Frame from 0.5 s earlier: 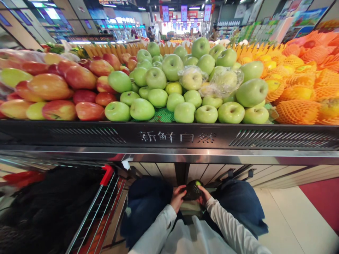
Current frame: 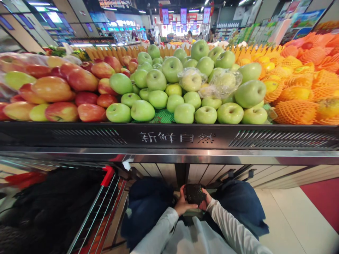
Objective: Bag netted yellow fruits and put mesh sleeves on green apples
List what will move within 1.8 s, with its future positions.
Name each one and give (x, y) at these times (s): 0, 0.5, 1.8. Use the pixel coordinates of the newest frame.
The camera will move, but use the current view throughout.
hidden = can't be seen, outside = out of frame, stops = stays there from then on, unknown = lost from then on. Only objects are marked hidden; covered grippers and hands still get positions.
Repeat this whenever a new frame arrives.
green apple: (194, 193) hidden (163, 109)
black mesh sleeve: (194, 195) hidden (160, 108)

